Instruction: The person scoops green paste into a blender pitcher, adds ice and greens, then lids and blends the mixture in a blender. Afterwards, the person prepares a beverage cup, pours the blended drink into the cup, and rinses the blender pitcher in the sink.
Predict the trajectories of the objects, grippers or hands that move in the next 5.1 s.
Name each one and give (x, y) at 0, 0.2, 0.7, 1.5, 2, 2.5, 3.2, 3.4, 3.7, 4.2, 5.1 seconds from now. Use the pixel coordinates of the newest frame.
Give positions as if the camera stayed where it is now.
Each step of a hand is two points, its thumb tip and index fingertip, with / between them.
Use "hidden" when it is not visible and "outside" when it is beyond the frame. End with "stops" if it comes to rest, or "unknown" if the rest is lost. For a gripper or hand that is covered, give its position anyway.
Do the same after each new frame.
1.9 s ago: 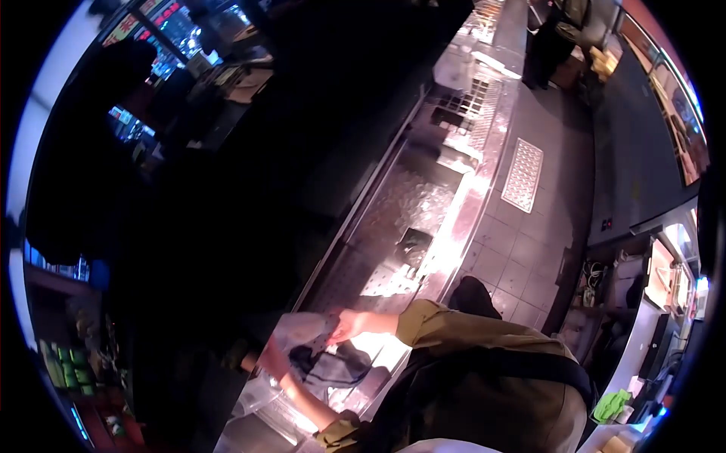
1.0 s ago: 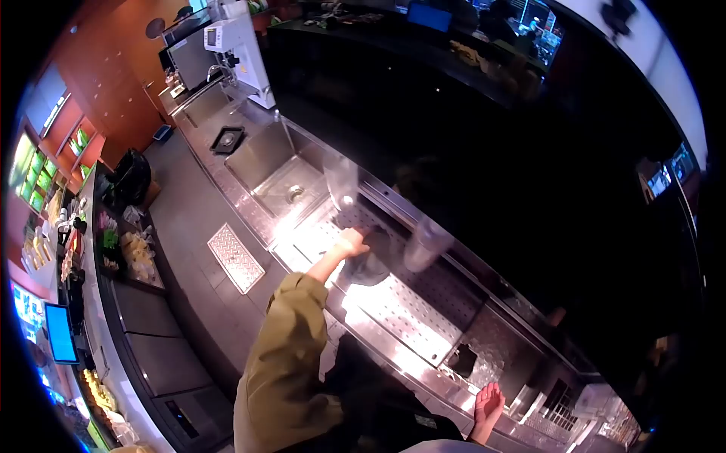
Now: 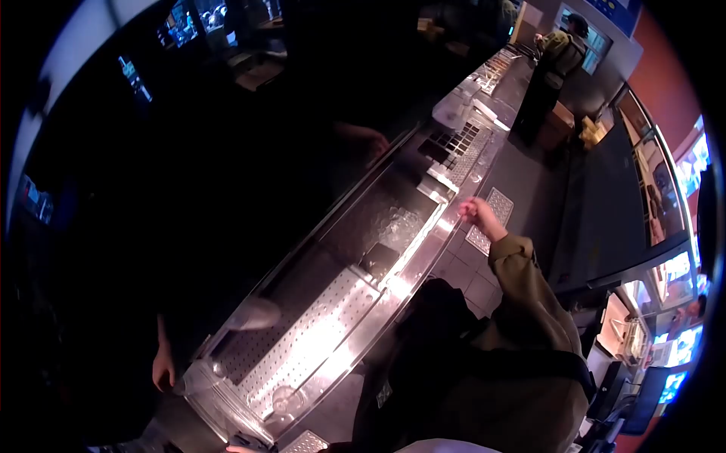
clear blender pitcher: (451, 110) (451, 110) (461, 104) (377, 269) (324, 327) (327, 314) (337, 311) (333, 309) (333, 310) (345, 304) (351, 302)
gray cleaning cloth: (247, 442) (249, 443) (253, 446) (259, 450) stops
metal ice scoop: hidden hidden hidden hidden hidden (367, 220) (362, 225) (370, 204) (342, 207) (350, 211) (357, 246)
left hand: (227, 423)/(219, 432) (324, 327)/(309, 329) (468, 120)/(462, 125) (411, 284)/(413, 303) (369, 332)/(370, 350) (373, 311)/(372, 332) (372, 307)/(376, 324) (373, 304)/(375, 320) (374, 301)/(372, 319) (361, 312)/(363, 333) (339, 305)/(342, 317)
right hand: (470, 198)/(464, 201) (484, 139)/(480, 138) (477, 137)/(468, 128) (432, 221)/(427, 227) (377, 257)/(372, 256) (373, 208)/(373, 205) (381, 216)/(378, 217) (390, 190)/(387, 191) (371, 177)/(363, 180) (380, 185)/(375, 186) (364, 237)/(362, 235)

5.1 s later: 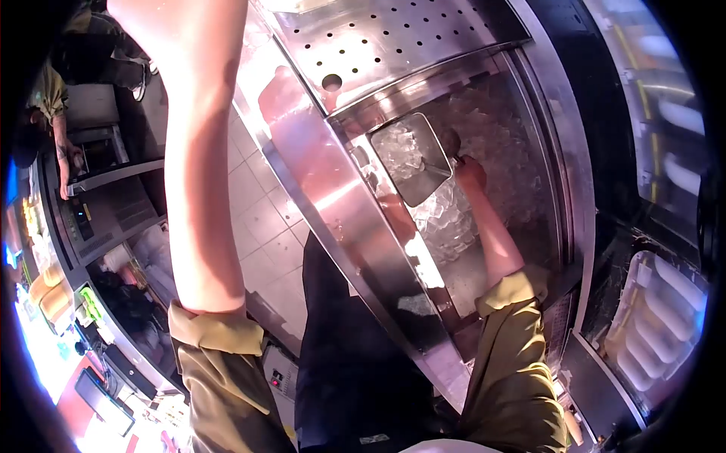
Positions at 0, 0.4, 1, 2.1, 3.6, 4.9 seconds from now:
metal ice scoop: (450, 145) (465, 155) hidden (449, 191) hidden hidden
right hand: (460, 162)/(462, 161) (473, 199)/(468, 200) (700, 205)/(688, 156) (495, 231)/(492, 226) (364, 364)/(360, 359) unknown

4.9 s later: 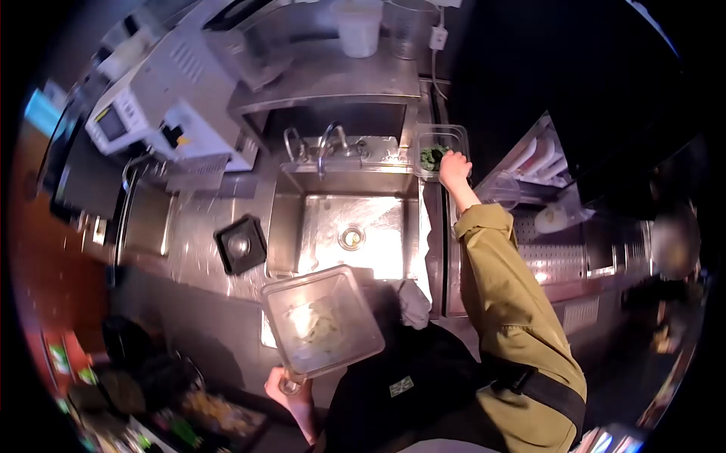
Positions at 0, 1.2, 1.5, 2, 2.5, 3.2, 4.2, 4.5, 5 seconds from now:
clear blender pitcher: (322, 322) (346, 203) (355, 202) (362, 195) (371, 187) (388, 181) (387, 180) (379, 200) (361, 245)
black spoon: hidden hidden hidden hidden (435, 157) (421, 160) (439, 144) (447, 153) hidden
portion of green leaves: hidden hidden hidden hidden hidden hidden (380, 181) (379, 205) (359, 249)
left hand: (307, 372)/(295, 380) (307, 230)/(303, 225) (314, 226)/(310, 221) (323, 218)/(317, 213) (344, 205)/(336, 201) (369, 189)/(363, 186) (360, 191)/(358, 188) (344, 208)/(336, 205) (315, 278)/(305, 280)
right hand: (448, 160)/(451, 157) (430, 159)/(431, 159) (443, 161)/(443, 163) (439, 159)/(442, 165) (445, 171)/(444, 164) (444, 187)/(443, 175) (446, 172)/(447, 164) (430, 178)/(435, 167) (481, 282)/(472, 277)

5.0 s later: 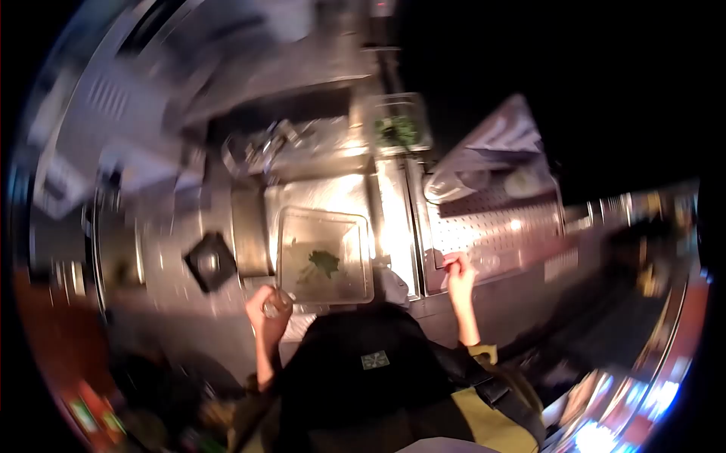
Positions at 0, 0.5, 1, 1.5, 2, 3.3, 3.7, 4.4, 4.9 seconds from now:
clear blender pitcher: (324, 258) (262, 367) (154, 310) (156, 290) (130, 304) (138, 291) (81, 291) (42, 216) (28, 160)
black square pitcher lid: (211, 262) (211, 262) (202, 253) (126, 297) (126, 296) (135, 280) (79, 274) hidden hidden
portion of green leaves: (323, 263) (275, 369) (154, 317) hidden hidden hidden hidden hidden hidden
left hand: (287, 300)/(278, 306) (263, 405)/(255, 404) (160, 344)/(157, 347) (157, 323)/(149, 310) (117, 277)/(116, 276) (86, 235)/(85, 228) (44, 154)/(36, 152) unknown
right hand: (455, 264)/(446, 260) (305, 292)/(302, 288) (222, 251)/(230, 248) (137, 293)/(145, 292) (121, 281)/(112, 258) (147, 312)/(149, 301) (90, 294)/(94, 297) unknown

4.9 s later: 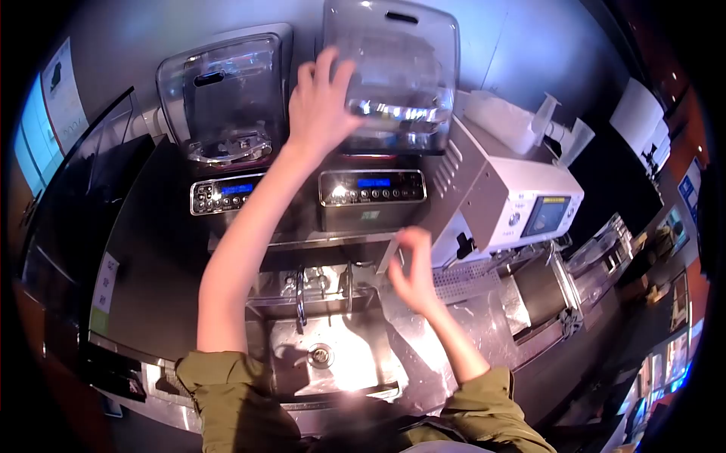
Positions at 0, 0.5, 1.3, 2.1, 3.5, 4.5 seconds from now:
clear blender sound cover: (389, 77) (373, 98) hidden hidden hidden hidden
left hand: (357, 110)/(354, 67) (334, 194)/(319, 168) (504, 380)/(504, 378) (608, 299)/(609, 293) (653, 225)/(656, 218) (588, 256)/(592, 259)
right hand: (395, 259)/(403, 234) (449, 391)/(447, 386) (517, 442)/(514, 444) (581, 411)/(579, 411) (624, 312)/(624, 314) (615, 301)/(614, 302)

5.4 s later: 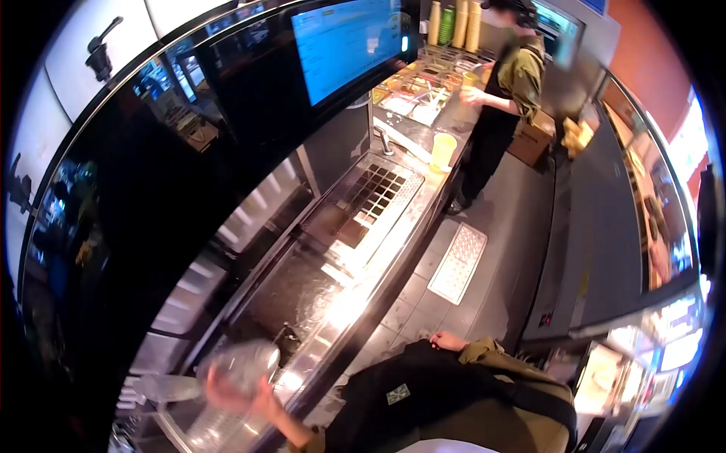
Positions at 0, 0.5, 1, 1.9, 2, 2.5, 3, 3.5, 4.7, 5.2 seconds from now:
tall clear shaker cup: (240, 374) (369, 159) (365, 144) (364, 134) (365, 133) (359, 145) (352, 153) (353, 153) (359, 156) (359, 156)
yellow paper cup with label: (442, 152) (442, 152) (442, 152) (442, 152) (442, 152) (442, 152) (442, 152) (441, 150) (385, 280) (276, 442)
left hand: (260, 373)/(207, 381) (374, 131)/(353, 134) (367, 115)/(348, 107) (369, 108)/(347, 99) (371, 106)/(349, 99) (371, 131)/(349, 128) (371, 143)/(341, 140) (371, 144)/(342, 139) (390, 314)/(368, 315) (282, 447)/(279, 436)
right hand: (433, 338)/(431, 343) (463, 257)/(460, 261) (439, 157)/(438, 163) (422, 55)/(415, 40) (427, 71)/(418, 59) (456, 116)/(450, 109) (475, 132)/(470, 124) (440, 166)/(441, 153) (368, 273)/(377, 306) (268, 417)/(273, 445)

